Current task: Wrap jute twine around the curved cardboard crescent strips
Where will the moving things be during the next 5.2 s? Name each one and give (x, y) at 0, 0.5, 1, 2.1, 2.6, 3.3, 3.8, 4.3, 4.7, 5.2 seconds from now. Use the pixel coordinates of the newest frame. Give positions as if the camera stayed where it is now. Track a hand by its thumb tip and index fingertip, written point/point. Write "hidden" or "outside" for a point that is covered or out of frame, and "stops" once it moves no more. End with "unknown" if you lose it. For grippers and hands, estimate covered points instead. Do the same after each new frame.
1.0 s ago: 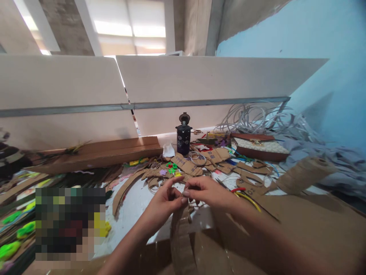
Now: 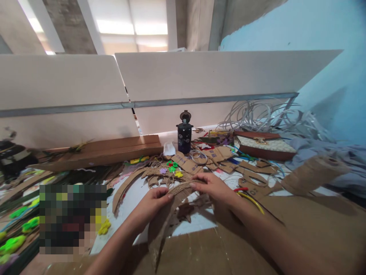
curved cardboard crescent strip: (172, 200) (178, 183) (181, 196) (179, 182) (176, 183) (169, 168) (172, 171) (181, 193) (172, 199) (156, 200)
jute twine strand: (182, 187) (180, 180) (181, 191) (179, 177) (181, 179) (195, 192) (203, 186) (232, 157) (277, 148) (302, 134)
left hand: (177, 196)/(174, 203) (172, 189)/(169, 195) (176, 195)/(170, 204) (166, 189)/(160, 195) (156, 198)/(152, 200) (143, 192)/(139, 190) (147, 194)/(142, 191) (150, 199)/(148, 200) (145, 198)/(142, 203) (191, 194)/(196, 183)
right hand: (189, 186)/(191, 188) (191, 180)/(195, 185) (189, 191)/(187, 188) (194, 177)/(198, 180) (194, 181)/(191, 178) (210, 204)/(207, 202) (212, 174)/(211, 176) (255, 118)/(262, 116) outside outside

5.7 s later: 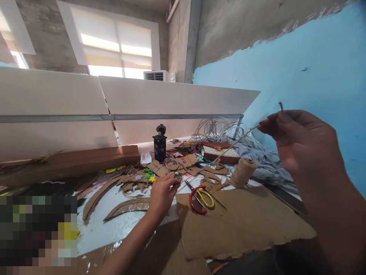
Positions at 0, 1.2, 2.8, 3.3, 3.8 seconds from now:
jute twine strand: (230, 147) (283, 148) hidden (328, 139) (198, 172)
left hand: (178, 185)/(182, 185) (189, 241)/(200, 233) (157, 185)/(159, 183) (186, 191)/(184, 192) (193, 145)/(192, 148)
right hand: (275, 116)/(276, 116) outside unknown

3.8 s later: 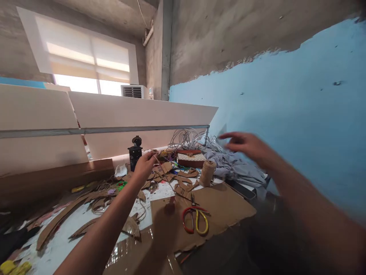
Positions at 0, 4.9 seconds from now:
jute twine strand: (167, 177) (112, 151)
right hand: (226, 142)/(224, 136) (197, 151)/(198, 149)

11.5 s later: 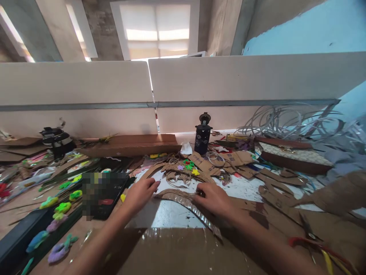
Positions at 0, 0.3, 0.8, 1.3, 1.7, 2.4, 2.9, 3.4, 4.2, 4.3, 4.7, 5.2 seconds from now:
curved cardboard crescent strip: (186, 201) (188, 200) (191, 185) (182, 184) (185, 187) (187, 182) (179, 185) (178, 185) (197, 187) stops
jute twine strand: (176, 189) (178, 191) (180, 178) (173, 182) (177, 188) (179, 181) (176, 185) (185, 187) (198, 190) stops
left hand: (162, 181)/(157, 191) (166, 191)/(157, 196) (168, 187)/(164, 190) (171, 186)/(165, 189) (160, 175)/(162, 184) (155, 177)/(156, 175) (159, 172)/(178, 177) (164, 176)/(183, 180) (159, 171)/(172, 178) (159, 170)/(169, 177) (158, 172)/(167, 178) (158, 170)/(166, 178)
right hand: (195, 192)/(197, 195) (194, 201)/(199, 200) (197, 177)/(196, 176) (182, 182)/(177, 178) (185, 184)/(184, 185) (187, 180)/(186, 181) (181, 180)/(177, 180) (182, 182)/(179, 184) (192, 170)/(190, 173) (197, 168)/(195, 170) (205, 167)/(202, 168) (213, 163)/(209, 162)

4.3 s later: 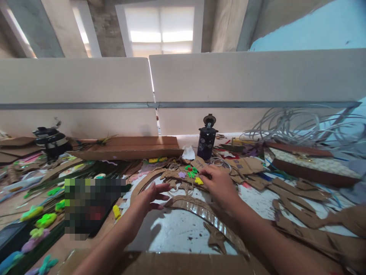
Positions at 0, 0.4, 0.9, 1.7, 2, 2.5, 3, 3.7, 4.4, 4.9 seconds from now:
curved cardboard crescent strip: (197, 208) (197, 208) (197, 208) (197, 208) (197, 208) (207, 208) (198, 208) (198, 205) (196, 206) (188, 201)
jute twine strand: (193, 198) (193, 198) (193, 198) (193, 198) (193, 198) (193, 198) (180, 198) (180, 194) (182, 190) (178, 194)
left hand: (158, 179)/(169, 186) (157, 180)/(167, 186) (157, 178)/(165, 186) (155, 178)/(164, 185) (155, 177)/(165, 185) (167, 200)/(165, 196) (167, 205)/(169, 206) (175, 202)/(173, 200) (168, 197)/(167, 188) (170, 202)/(170, 199)
right hand: (202, 176)/(199, 179) (210, 174)/(206, 176) (219, 171)/(214, 168) (217, 175)/(214, 173) (214, 170)/(215, 171) (215, 171)/(211, 171) (193, 201)/(194, 199) (192, 202)/(191, 194) (205, 190)/(200, 193) (198, 202)/(191, 203)

